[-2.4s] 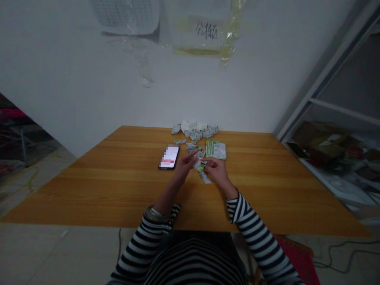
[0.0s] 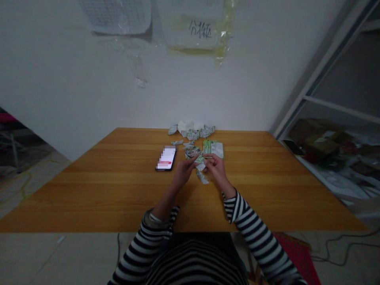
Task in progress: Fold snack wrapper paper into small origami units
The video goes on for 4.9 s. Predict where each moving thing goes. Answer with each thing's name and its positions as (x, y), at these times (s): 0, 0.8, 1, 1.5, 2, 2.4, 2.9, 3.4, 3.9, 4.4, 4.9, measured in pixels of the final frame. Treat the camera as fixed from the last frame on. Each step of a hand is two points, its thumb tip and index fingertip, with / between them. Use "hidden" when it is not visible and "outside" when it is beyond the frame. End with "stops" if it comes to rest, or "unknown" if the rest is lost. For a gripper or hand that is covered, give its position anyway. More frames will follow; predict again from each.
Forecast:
small folded wrapper paper: (200, 163) (197, 161) (202, 163) (196, 163) (190, 163) (198, 162) stops
left hand: (199, 164)/(199, 156) (196, 159)/(198, 157) (199, 161)/(200, 156) (193, 158)/(191, 156) (191, 158)/(190, 156) (194, 158)/(198, 159) (197, 162)/(196, 162) (196, 160)/(197, 161) (196, 160)/(196, 161) (196, 160)/(195, 159) (196, 160)/(196, 156)
right hand: (204, 161)/(203, 157) (198, 162)/(201, 156) (199, 163)/(200, 154) (198, 163)/(199, 163) (192, 171)/(192, 160) (200, 163)/(201, 166) (201, 162)/(202, 162) (200, 160)/(202, 164) (200, 161)/(201, 162) (200, 160)/(200, 163) (201, 161)/(205, 159)

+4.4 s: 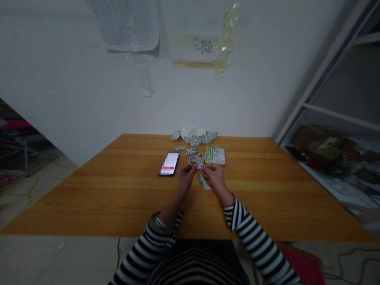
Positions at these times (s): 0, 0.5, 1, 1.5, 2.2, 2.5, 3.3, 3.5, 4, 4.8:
left hand: (198, 165)/(197, 164) (198, 166)/(198, 162) (198, 165)/(199, 175) (205, 171)/(207, 170) (201, 171)/(202, 166) (198, 169)/(201, 162) (198, 166)/(200, 164) (200, 167)/(202, 165) (196, 165)/(197, 167) (202, 169)/(204, 164)
right hand: (202, 166)/(202, 169) (203, 166)/(207, 164) (204, 165)/(206, 164) (204, 165)/(203, 161) (202, 173)/(195, 166) (205, 169)/(200, 166) (201, 166)/(197, 170) (203, 166)/(199, 172) (195, 173)/(194, 170) (204, 164)/(201, 171)

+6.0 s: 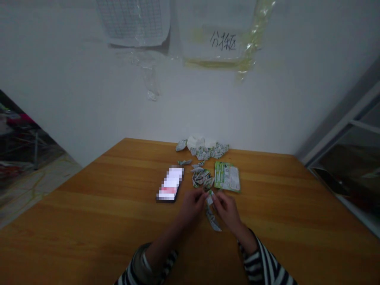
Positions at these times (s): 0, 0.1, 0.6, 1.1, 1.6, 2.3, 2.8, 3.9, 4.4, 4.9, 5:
small folded wrapper paper: (209, 199) (210, 199) (209, 194) (213, 192) (210, 199) (209, 206) (208, 206) (211, 209) (210, 204) (204, 196) (204, 195)
left hand: (208, 193)/(205, 203) (209, 192)/(205, 204) (206, 189)/(204, 199) (209, 198)/(212, 186) (208, 197)/(209, 186) (207, 205)/(212, 192) (209, 206)/(206, 205) (211, 200)/(210, 202) (209, 194)/(207, 199) (198, 184)/(198, 189) (199, 186)/(199, 190)
right hand: (213, 198)/(216, 207) (213, 197)/(217, 207) (215, 193)/(216, 204) (216, 194)/(215, 203) (212, 201)/(211, 195) (211, 202)/(212, 206) (210, 205)/(212, 207) (212, 202)/(215, 205) (214, 197)/(216, 202) (213, 204)/(212, 203) (209, 209)/(208, 199)

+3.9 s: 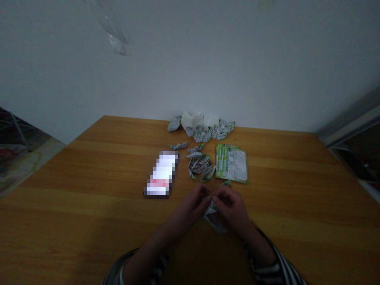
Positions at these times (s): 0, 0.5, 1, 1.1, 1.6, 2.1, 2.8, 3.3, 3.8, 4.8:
small folded wrapper paper: (211, 207) (210, 203) (201, 193) (202, 193) (205, 192) (207, 193) (186, 174) (200, 180) (202, 177) hidden
green and white wrapper sheet: (234, 164) (234, 164) (234, 164) (234, 164) (234, 164) (234, 164) (234, 164) (234, 164) (234, 163) (212, 186)
left hand: (211, 198)/(210, 198) (208, 191)/(205, 196) (194, 179)/(194, 184) (195, 182)/(196, 186) (201, 186)/(199, 189) (208, 192)/(206, 188) (195, 181)/(186, 162) (195, 183)/(198, 179) (198, 184)/(200, 180) (197, 180)/(204, 177)
right hand: (213, 199)/(216, 202) (215, 194)/(217, 198) (213, 203)/(212, 202) (208, 209)/(207, 196) (213, 199)/(208, 198) (214, 196)/(217, 192) (229, 187)/(229, 180) (239, 184)/(235, 183) (237, 181)/(231, 170) (224, 207)/(213, 202)

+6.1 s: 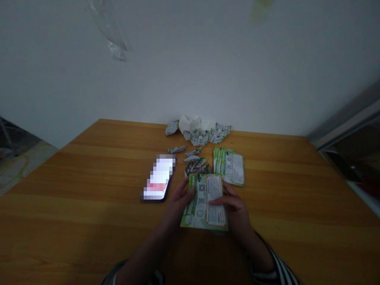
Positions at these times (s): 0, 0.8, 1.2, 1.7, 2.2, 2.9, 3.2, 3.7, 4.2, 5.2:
green and white wrapper sheet: (205, 202) (209, 198) (211, 198) (212, 198) (212, 200) (214, 197) (211, 203) (216, 207) (207, 212) (217, 211)
left hand: (197, 186)/(197, 177) (203, 194)/(205, 187) (202, 194)/(205, 189) (200, 192)/(205, 188) (204, 196)/(205, 187) (201, 193)/(206, 186) (204, 196)/(211, 190) (207, 197)/(208, 185) (204, 195)/(209, 191) (208, 197)/(211, 190)
right hand: (212, 206)/(211, 206) (214, 197)/(212, 201) (219, 192)/(216, 194) (219, 191)/(220, 191) (218, 192)/(218, 193) (221, 192)/(229, 175) (218, 197)/(211, 188) (225, 193)/(221, 189) (206, 205)/(207, 189) (221, 192)/(219, 186)

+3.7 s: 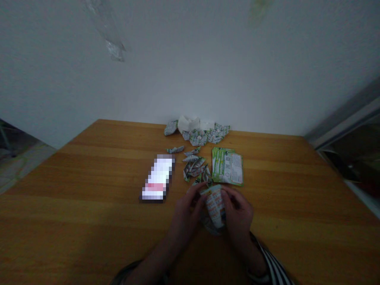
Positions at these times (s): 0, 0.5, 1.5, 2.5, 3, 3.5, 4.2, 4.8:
green and white wrapper sheet: (215, 207) (205, 211) (215, 211) (206, 210) (208, 215) stops
left hand: (206, 196)/(207, 185) (203, 195)/(208, 190) (207, 197)/(210, 190) (201, 194)/(205, 188) (205, 197)/(209, 192) (205, 198)/(210, 193) (205, 199)/(211, 194) (201, 194)/(203, 193)
right hand: (224, 193)/(220, 189) (205, 204)/(206, 189) (220, 191)/(218, 186) (213, 200)/(209, 188) (211, 201)/(208, 190) (211, 200)/(211, 184) (212, 200)/(209, 189) (217, 198)/(212, 204)

